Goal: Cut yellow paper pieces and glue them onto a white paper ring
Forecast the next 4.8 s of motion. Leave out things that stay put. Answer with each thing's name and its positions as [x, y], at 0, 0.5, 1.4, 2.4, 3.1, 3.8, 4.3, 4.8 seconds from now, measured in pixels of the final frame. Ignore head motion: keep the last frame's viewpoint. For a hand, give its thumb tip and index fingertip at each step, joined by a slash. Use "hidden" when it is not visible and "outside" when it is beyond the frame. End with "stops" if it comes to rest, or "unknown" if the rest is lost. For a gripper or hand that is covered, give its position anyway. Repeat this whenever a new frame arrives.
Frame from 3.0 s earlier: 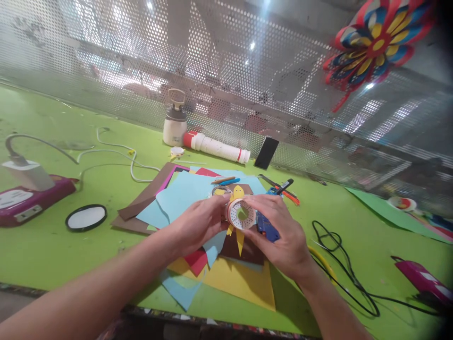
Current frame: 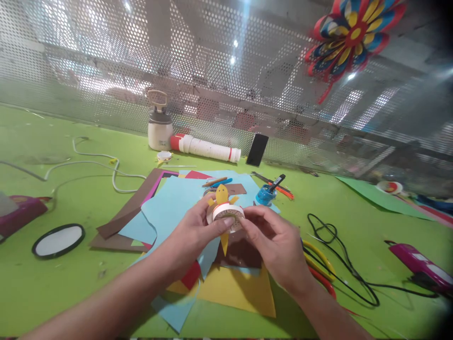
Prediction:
white paper ring turtle with yellow pieces: [227, 216] [237, 211] [227, 221] [225, 221] [225, 222] [228, 217] [231, 218] [233, 216]
left hand: [238, 217]/[234, 205] [225, 201]/[243, 203] [222, 196]/[245, 201] [223, 196]/[242, 201] [228, 205]/[240, 212] [217, 192]/[237, 194] [224, 205]/[234, 204] [224, 206]/[237, 197]
right hand: [242, 221]/[240, 218] [251, 212]/[250, 209] [238, 217]/[238, 215] [236, 216]/[238, 218] [239, 216]/[237, 218] [220, 229]/[232, 213] [224, 229]/[237, 203] [228, 226]/[240, 203]

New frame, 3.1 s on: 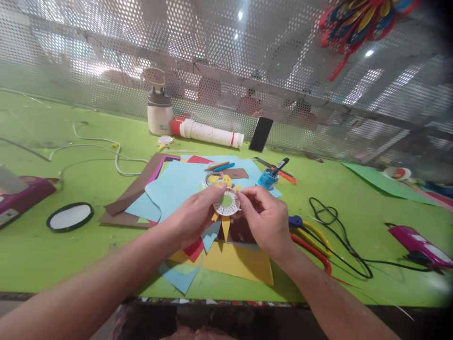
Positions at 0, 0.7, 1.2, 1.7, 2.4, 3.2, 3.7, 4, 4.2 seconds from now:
white paper ring turtle with yellow pieces: [226, 201] [229, 197] [232, 197] [234, 195] [235, 194] [236, 193] [224, 200] stops
left hand: [229, 184]/[241, 191] [218, 171]/[238, 175] [225, 184]/[235, 183] [225, 185]/[238, 177] [223, 190]/[232, 171] [224, 188]/[239, 171] [227, 183]/[239, 181] [224, 181]/[237, 177] [224, 180]/[238, 176]
right hand: [240, 196]/[238, 198] [221, 208]/[233, 194] [225, 207]/[238, 183] [229, 205]/[241, 183] [236, 206]/[245, 181] [239, 206]/[244, 180] [234, 213]/[226, 191] [236, 212]/[230, 190] [237, 212]/[231, 190]

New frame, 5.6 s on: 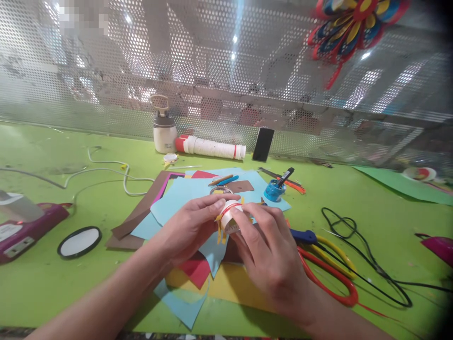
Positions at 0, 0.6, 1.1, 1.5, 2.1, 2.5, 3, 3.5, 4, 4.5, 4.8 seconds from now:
white paper ring turtle with yellow pieces: [229, 216] [231, 215] [236, 211] [242, 214] [242, 217] [243, 219] [244, 218] [244, 220] stops
left hand: [228, 202]/[240, 200] [226, 202]/[241, 194] [226, 203]/[238, 189] [231, 209]/[238, 187] [238, 216]/[248, 199] [239, 217]/[249, 198] [242, 217]/[250, 200] [241, 219]/[247, 204] [245, 222]/[247, 206] [244, 224]/[248, 208] [245, 225]/[247, 210]
right hand: [241, 232]/[233, 210] [244, 236]/[232, 213] [249, 216]/[250, 210] [244, 217]/[239, 202] [240, 223]/[237, 208] [243, 222]/[236, 208] [243, 220]/[236, 205] [245, 219]/[238, 207] [246, 221]/[238, 204] stops

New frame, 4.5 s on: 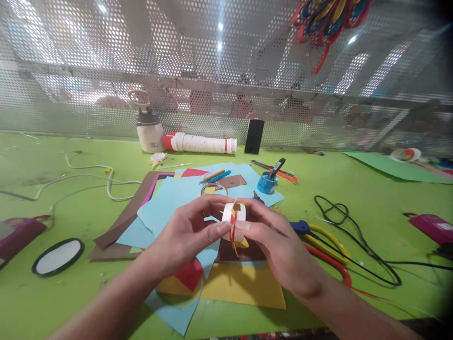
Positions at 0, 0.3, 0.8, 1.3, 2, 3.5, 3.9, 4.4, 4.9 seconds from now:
left hand: [231, 224]/[236, 205] [232, 225]/[236, 208] [232, 222]/[235, 205] [233, 222]/[234, 203] [232, 224]/[236, 206] [230, 240]/[243, 206] [228, 250]/[242, 208] [229, 248]/[243, 207] [232, 238]/[245, 208]
right hand: [236, 221]/[227, 203] [236, 221]/[228, 204] [234, 219]/[224, 204] [236, 214]/[221, 198] [239, 216]/[233, 197] [236, 236]/[239, 193] [239, 243]/[242, 194] [240, 240]/[241, 194] [239, 232]/[236, 199]

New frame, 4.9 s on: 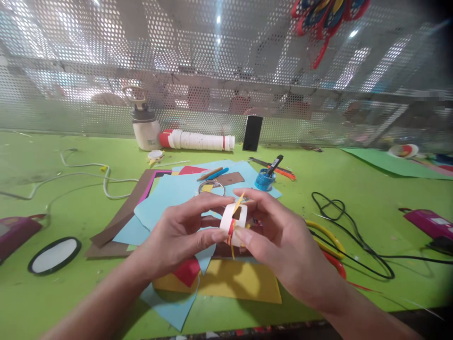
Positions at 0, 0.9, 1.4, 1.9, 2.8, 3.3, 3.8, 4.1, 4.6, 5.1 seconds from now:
white paper ring turtle with yellow pieces: [234, 223] [232, 212] [230, 216] [231, 216] [231, 216] [230, 214] [233, 209] [235, 211] [233, 214] [233, 217]
left hand: [227, 235]/[240, 205] [228, 231]/[223, 229] [220, 213]/[218, 229] [221, 214]/[221, 230] [222, 216]/[220, 229] [220, 216]/[219, 218] [233, 230]/[232, 206] [227, 228]/[234, 205] [228, 221]/[229, 203] [225, 224]/[230, 204]
right hand: [234, 229]/[231, 196] [229, 224]/[236, 191] [224, 226]/[232, 193] [227, 226]/[230, 195] [228, 224]/[230, 196] [224, 222]/[230, 196] [225, 218]/[236, 196] [227, 222]/[240, 200] [239, 215]/[239, 205] [241, 219]/[237, 207]

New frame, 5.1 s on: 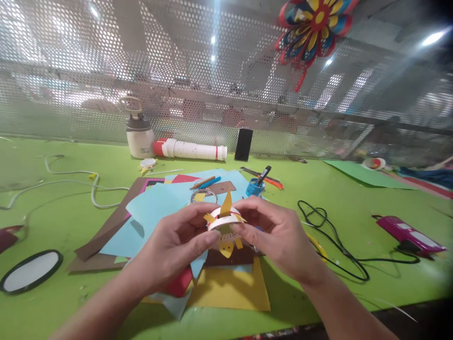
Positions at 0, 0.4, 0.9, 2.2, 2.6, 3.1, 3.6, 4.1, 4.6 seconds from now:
white paper ring turtle with yellow pieces: [225, 225] [225, 227] [225, 229] [223, 239] [223, 242] [225, 247] [225, 251] [217, 231] [205, 214]
left hand: [217, 231]/[222, 212] [218, 228]/[222, 215] [219, 224]/[226, 220] [224, 235]/[231, 226] [226, 237]/[232, 228] [230, 237]/[228, 236] [233, 243]/[229, 241] [221, 222]/[223, 221] [208, 207]/[211, 210]
right hand: [232, 226]/[229, 215] [233, 227]/[228, 216] [230, 228]/[227, 219] [233, 226]/[230, 230] [233, 226]/[230, 231] [230, 223]/[231, 232] [230, 225]/[230, 233] [240, 205]/[231, 211] [209, 234]/[213, 246]

